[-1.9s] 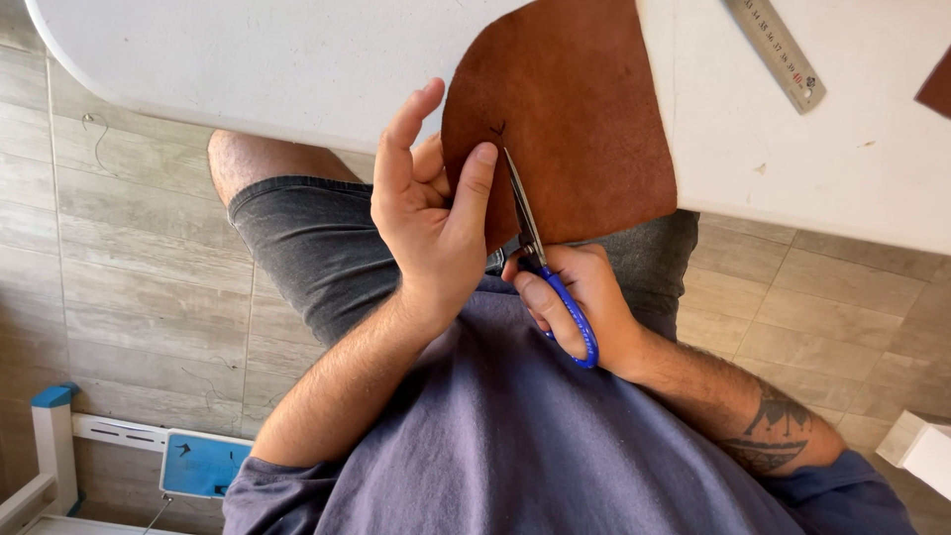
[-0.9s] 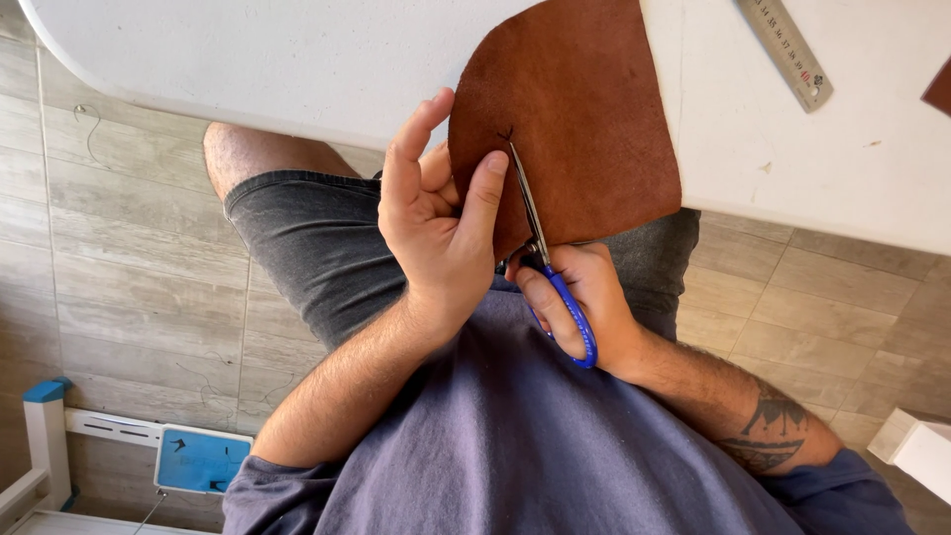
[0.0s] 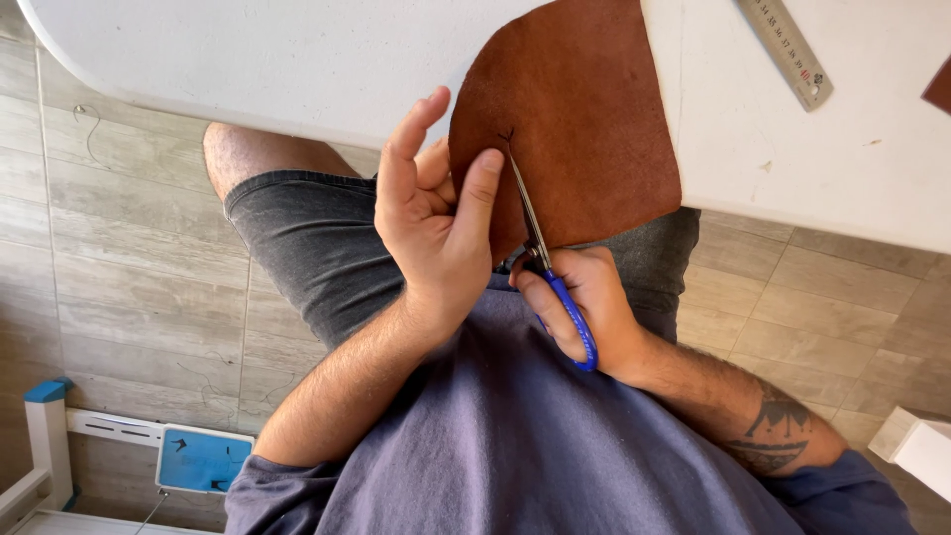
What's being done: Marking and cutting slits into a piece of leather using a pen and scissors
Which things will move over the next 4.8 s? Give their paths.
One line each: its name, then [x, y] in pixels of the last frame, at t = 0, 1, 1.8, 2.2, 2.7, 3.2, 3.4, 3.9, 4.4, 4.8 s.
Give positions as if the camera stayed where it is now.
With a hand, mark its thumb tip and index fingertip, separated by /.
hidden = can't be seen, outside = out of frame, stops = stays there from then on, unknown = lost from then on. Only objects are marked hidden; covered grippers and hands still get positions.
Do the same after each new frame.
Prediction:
brown leather piece with slit: [571, 128] [592, 139] [600, 145] [610, 161] [614, 162] [615, 162] [614, 163] [611, 161] [595, 153] [596, 173]
blue-handled scissors: [547, 272] [559, 273] [560, 283] [568, 280] [570, 279] [569, 279] [568, 280] [570, 281] [594, 313] [863, 162]
left hand: [489, 157]/[439, 100] [494, 97]/[481, 58] [487, 124]/[461, 92] [501, 148]/[477, 111] [504, 153]/[477, 121] [503, 153]/[479, 121] [504, 153]/[479, 121] [504, 155]/[479, 123] [487, 134]/[466, 103] [513, 150]/[500, 114]
right hand: [519, 272]/[517, 293] [535, 280]/[523, 290] [539, 301]/[528, 302] [541, 295]/[529, 296] [543, 290]/[534, 293] [541, 285]/[536, 294] [542, 284]/[536, 295] [542, 282]/[538, 297] [568, 324]/[561, 317] [737, 170]/[784, 112]

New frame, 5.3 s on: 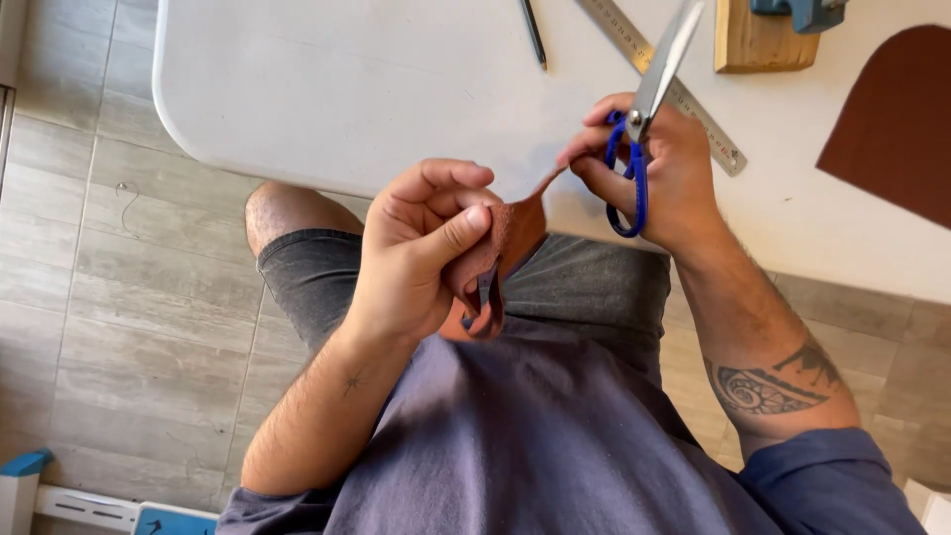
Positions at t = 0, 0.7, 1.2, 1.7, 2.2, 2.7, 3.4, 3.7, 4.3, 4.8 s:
brown leather piece with slit: [505, 245] [574, 172] [570, 154] [576, 167] [575, 169] [574, 172] [571, 182] stops
blue-handled scissors: [636, 131] [458, 60] [588, 254] [591, 307] [580, 301] [576, 298] [579, 290] stops
left hand: [484, 213]/[482, 182] [513, 220]/[498, 184] [483, 191]/[490, 193] [501, 196]/[500, 194] [498, 199]/[501, 197] [507, 205]/[510, 205] [504, 216]/[508, 218] [504, 218]/[508, 220] [505, 220]/[503, 231] [501, 221]/[501, 232]
right hand: [567, 159]/[589, 130] [509, 58]/[495, 41] [570, 271]/[555, 268] [574, 323]/[567, 325] [556, 313]/[559, 322] [549, 305]/[557, 319] [551, 296]/[572, 319] [549, 294]/[573, 313] [556, 299]/[575, 312] [564, 300]/[573, 315]

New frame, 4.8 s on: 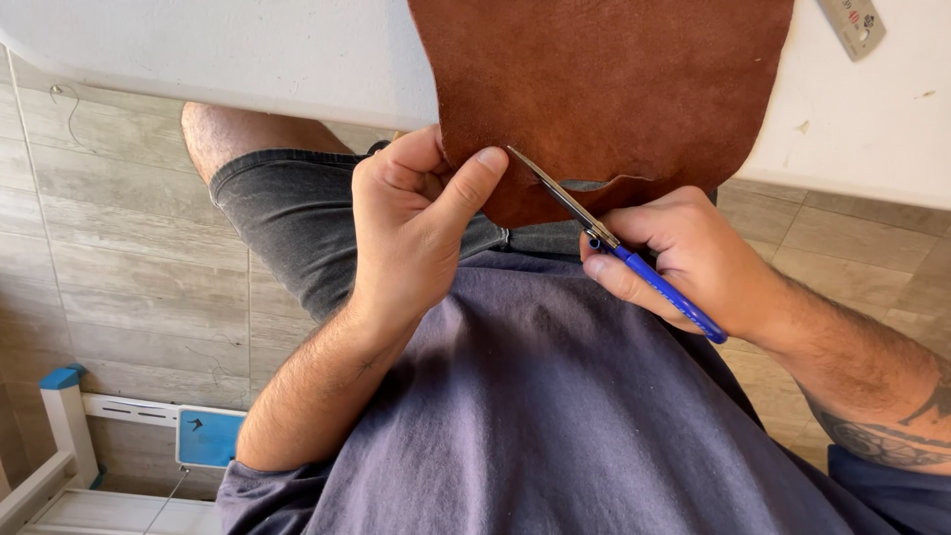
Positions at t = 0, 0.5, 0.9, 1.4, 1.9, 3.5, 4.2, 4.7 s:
brown leather piece with slit: [597, 89] [596, 93] [595, 92] [591, 92] [593, 92] [580, 78] [536, 58] [452, 4]
blue-handled scissors: [614, 247] [611, 249] [610, 247] [610, 248] [608, 246] [638, 296] [702, 255] [767, 152]
left hand: [499, 152]/[499, 167] [497, 156]/[493, 175] [497, 154]/[487, 182] [495, 156]/[489, 180] [494, 155]/[491, 174] [447, 108]/[410, 158] outside/[314, 12] unknown
right hand: [585, 258]/[596, 272] [583, 265]/[588, 274] [585, 257]/[594, 271] [586, 266]/[585, 269] [582, 255]/[590, 270] [613, 313]/[613, 309] [656, 269]/[668, 224] [717, 172]/[777, 101]

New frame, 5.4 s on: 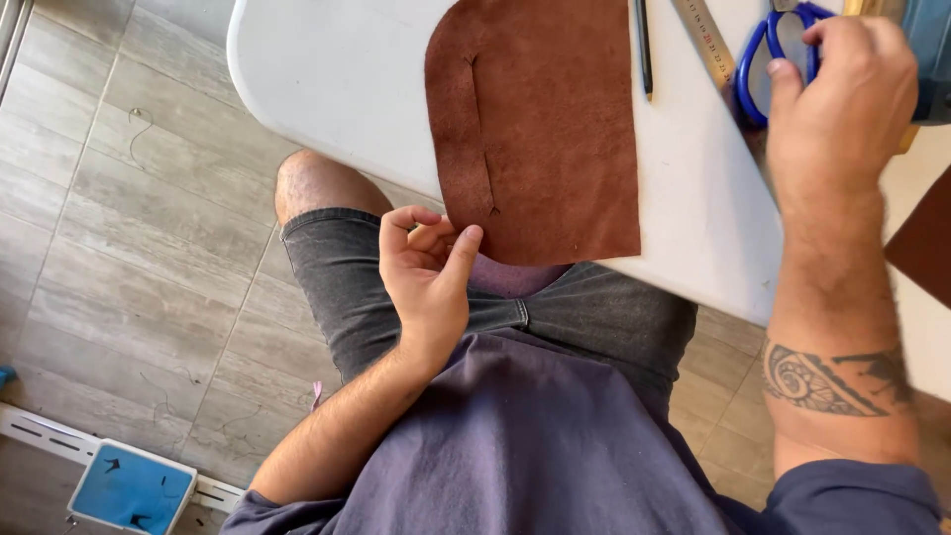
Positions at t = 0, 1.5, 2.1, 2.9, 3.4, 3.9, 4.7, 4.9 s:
brown leather piece with slit: [538, 126] [599, 212] [608, 210] [603, 209] [602, 208] [603, 207] [591, 215] [589, 213]
blue-handled scissors: [782, 37] [896, 88] stops
left hand: [473, 233]/[433, 230] [520, 204]/[509, 115] [531, 196]/[519, 137] [511, 205]/[503, 136] [509, 205]/[499, 145] [498, 196]/[486, 144] [495, 191]/[480, 139] [509, 205]/[489, 143]
right hand: [772, 57]/[809, 40] [715, 221]/[725, 201] [725, 229]/[761, 218] [726, 220]/[772, 218] [728, 216]/[768, 182] [727, 214]/[761, 185] [706, 228]/[734, 169] [696, 225]/[737, 174]

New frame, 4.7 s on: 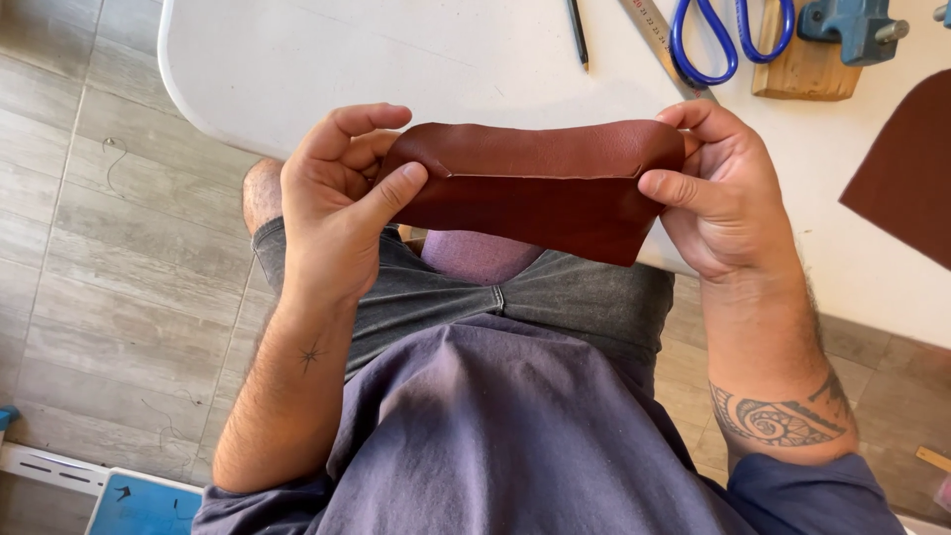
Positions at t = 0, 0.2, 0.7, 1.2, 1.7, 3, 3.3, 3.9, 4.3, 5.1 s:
brown leather piece with slit: [538, 187] [535, 186] [547, 194] [554, 215] [557, 207] [545, 198] [525, 182] [482, 133] [474, 150] [395, 135]
blue-handled scissors: [728, 27] [728, 27] [728, 27] [728, 27] [728, 27] [728, 27] [728, 27] [728, 27] [728, 27] outside
left hand: [424, 169]/[403, 119] [440, 181]/[410, 121] [432, 184]/[430, 131] [446, 205]/[454, 143] [436, 204]/[449, 145] [428, 181]/[416, 143] [392, 143]/[405, 138] [430, 226]/[366, 162] [457, 261]/[371, 207] [335, 208]/[262, 165]
right hand: [642, 186]/[664, 125] [634, 184]/[668, 129] [638, 179]/[663, 165] [660, 192]/[679, 169] [666, 184]/[680, 154] [655, 174]/[685, 150] [658, 171]/[690, 152] [511, 250]/[511, 252] [482, 291]/[494, 274] [725, 18]/outside

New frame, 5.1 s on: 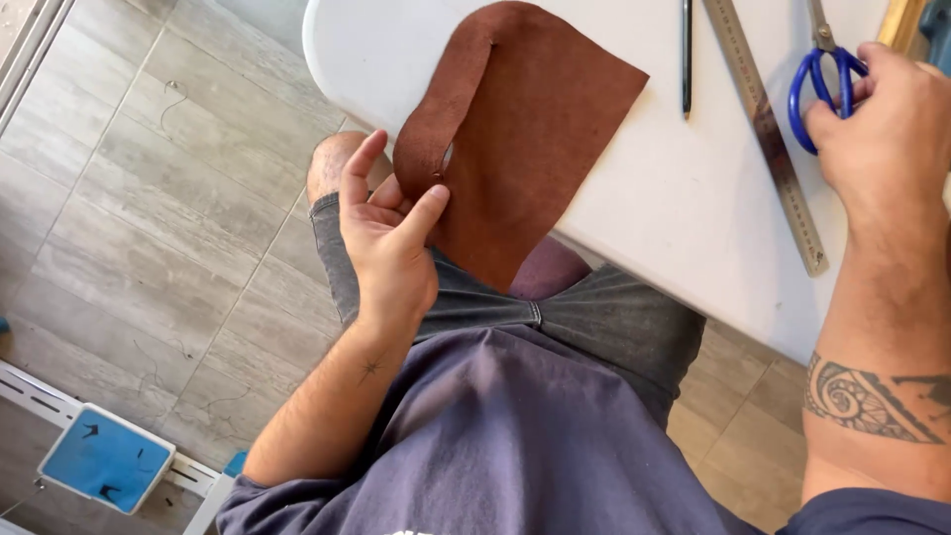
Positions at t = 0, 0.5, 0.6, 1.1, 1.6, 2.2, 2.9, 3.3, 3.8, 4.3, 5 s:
brown leather piece with slit: [513, 137] [527, 219] [529, 272] [589, 271] [572, 283] [580, 264] [596, 258] [574, 298] [594, 308] [578, 318] [571, 314]
blue-handled scissors: [826, 71] [772, 280] [733, 324] [646, 401] [633, 385] [636, 380] [668, 371] [667, 389] [671, 391] [669, 381] [671, 371]
left hand: [440, 190]/[382, 136] [508, 232]/[529, 130] [533, 246]/[576, 167] [583, 281]/[633, 251] [573, 267]/[623, 249] [577, 286]/[635, 239] [588, 273]/[607, 196] [596, 273]/[634, 208] [620, 283]/[648, 273] [598, 307]/[648, 280] [582, 304]/[642, 277]
right hand: [821, 103]/[849, 80] [701, 317]/[688, 265] [669, 358]/[653, 309] [614, 438]/[592, 377] [604, 397]/[590, 364] [610, 392]/[595, 364] [647, 388]/[613, 363] [646, 413]/[613, 382] [647, 409]/[614, 377] [642, 401]/[615, 366] [642, 381]/[626, 353]

